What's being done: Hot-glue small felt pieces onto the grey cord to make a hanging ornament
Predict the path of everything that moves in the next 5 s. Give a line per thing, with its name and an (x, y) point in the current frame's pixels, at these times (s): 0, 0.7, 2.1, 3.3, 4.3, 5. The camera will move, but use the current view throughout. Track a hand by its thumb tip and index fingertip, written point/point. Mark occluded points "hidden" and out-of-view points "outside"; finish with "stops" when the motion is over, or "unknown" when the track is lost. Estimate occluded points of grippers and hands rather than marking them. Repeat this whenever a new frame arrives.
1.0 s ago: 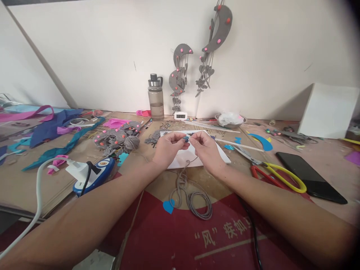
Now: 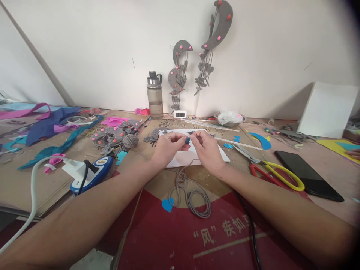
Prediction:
blue hot glue gun: hidden (206, 136) (194, 134) (200, 132) (192, 136) (193, 137)
small blue felt piece: (187, 140) (186, 141) (167, 129) (172, 133) stops
left hand: (189, 138)/(188, 140) (188, 139)/(187, 141) (166, 124)/(164, 127) (171, 130)/(170, 132) stops
right hand: (192, 136)/(192, 139) (191, 138)/(191, 141) (189, 145)/(188, 146) (194, 141)/(192, 138) (189, 146)/(190, 137) (189, 146)/(190, 138)

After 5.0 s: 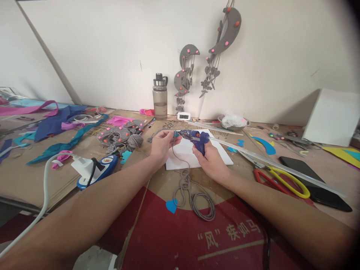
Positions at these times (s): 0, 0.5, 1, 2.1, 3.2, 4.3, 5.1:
blue hot glue gun: (198, 139) (198, 139) (202, 135) (214, 140) stops
small blue felt piece: (176, 135) (177, 135) (176, 135) (186, 138) (190, 141) (189, 140) (190, 143)
left hand: (176, 131)/(173, 133) (176, 131)/(173, 133) (176, 130)/(173, 133) (183, 137)/(185, 138) (192, 140)/(191, 141) (188, 139)/(187, 140) (193, 140)/(191, 142)
right hand: (194, 148)/(195, 140) (194, 148)/(194, 140) (198, 143)/(196, 141) (185, 141)/(191, 139) (193, 138)/(192, 140) stops

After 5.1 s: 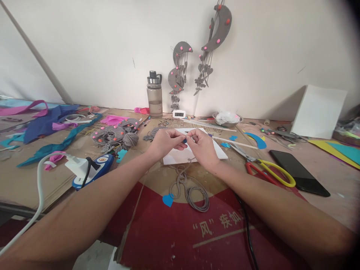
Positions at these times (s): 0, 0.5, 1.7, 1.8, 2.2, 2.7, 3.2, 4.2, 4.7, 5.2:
small blue felt piece: (185, 140) (183, 137) (185, 145) (184, 145) (184, 145) (184, 146) (183, 146) (184, 147) (181, 141) (174, 133)
left hand: (187, 137)/(186, 139) (184, 134)/(182, 136) (186, 142)/(185, 145) (186, 142)/(185, 145) (187, 143)/(185, 145) (186, 143)/(184, 145) (185, 143)/(184, 145) (187, 143)/(185, 145) (182, 138)/(179, 140) (174, 130)/(171, 132)
right hand: (189, 137)/(188, 138) (187, 137)/(188, 139) (187, 144)/(187, 145) (187, 144)/(187, 145) (186, 144)/(186, 146) (186, 145)/(186, 146) (186, 145)/(186, 147) (187, 143)/(187, 146) (187, 142)/(188, 142) (180, 148)/(177, 150)

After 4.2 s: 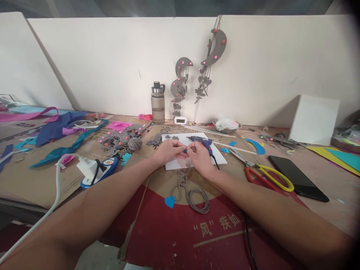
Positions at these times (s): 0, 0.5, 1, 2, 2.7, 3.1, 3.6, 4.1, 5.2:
blue hot glue gun: (205, 143) (205, 143) (205, 143) (203, 140) (196, 138) (195, 138) (195, 139) (195, 139) (199, 136)
small blue felt piece: (185, 151) (183, 145) (176, 138) (178, 142) (175, 138) (173, 134) stops
left hand: (188, 148)/(186, 150) (183, 143)/(180, 144) (176, 135)/(173, 137) (180, 140)/(177, 141) (175, 135)/(174, 138) (172, 133)/(170, 135) stops
right hand: (188, 148)/(188, 150) (188, 147)/(189, 146) (182, 152)/(179, 154) (204, 145)/(207, 143) (191, 146)/(191, 143) (190, 147)/(191, 144) (190, 147)/(191, 144) (190, 148)/(191, 144) (193, 144)/(194, 142)

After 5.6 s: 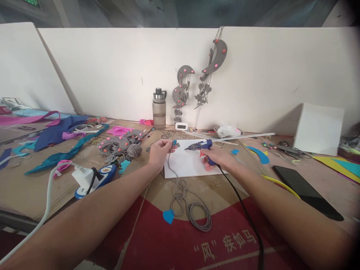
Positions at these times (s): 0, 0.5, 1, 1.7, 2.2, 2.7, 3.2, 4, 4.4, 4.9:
blue hot glue gun: (204, 146) (206, 149) (208, 154) stops
small blue felt piece: (174, 143) (178, 144) (176, 142) (177, 141) (178, 142) (179, 143) (180, 145) (183, 144) (181, 146) (174, 145)
left hand: (174, 141)/(172, 142) (177, 142)/(176, 144) (175, 140)/(175, 140) (176, 140)/(174, 141) (177, 141)/(176, 143) (179, 143)/(177, 145) (180, 144)/(180, 145) (182, 144)/(183, 147) (180, 146)/(180, 147) (175, 142)/(173, 145)
right hand: (199, 150)/(204, 155) (191, 149)/(194, 148) (177, 144)/(183, 143) (181, 145)/(181, 145) (180, 144)/(181, 147) (180, 144)/(183, 146) (183, 145)/(183, 146) (183, 145)/(184, 149) (181, 146)/(182, 149) (178, 149)/(177, 152)

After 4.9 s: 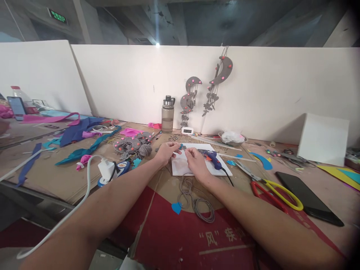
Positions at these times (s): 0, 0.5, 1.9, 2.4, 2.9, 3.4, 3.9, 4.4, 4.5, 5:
small blue felt piece: (182, 147) (176, 143) (190, 156) stops
grey cord: (193, 200) (199, 198) (188, 183) (200, 192) (200, 186) stops
left hand: (183, 144)/(181, 147) (179, 140)/(177, 144) (190, 156)/(188, 158) stops

